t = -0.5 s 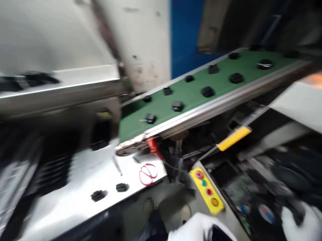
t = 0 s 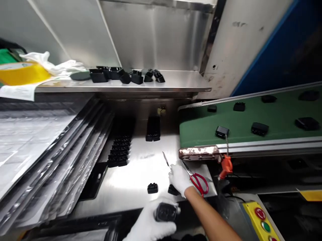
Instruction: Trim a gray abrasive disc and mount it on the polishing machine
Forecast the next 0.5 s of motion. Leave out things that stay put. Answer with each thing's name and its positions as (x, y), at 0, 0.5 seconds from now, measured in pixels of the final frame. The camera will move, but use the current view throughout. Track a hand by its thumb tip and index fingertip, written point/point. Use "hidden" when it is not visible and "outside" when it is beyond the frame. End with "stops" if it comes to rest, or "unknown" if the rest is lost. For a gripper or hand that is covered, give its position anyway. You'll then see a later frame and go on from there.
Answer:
black plastic housing: (166, 213) (133, 199)
metal trimming knife: (168, 163) (159, 170)
left hand: (175, 236)/(178, 213) (137, 223)/(141, 199)
right hand: (171, 169)/(170, 166) (150, 171)/(144, 165)

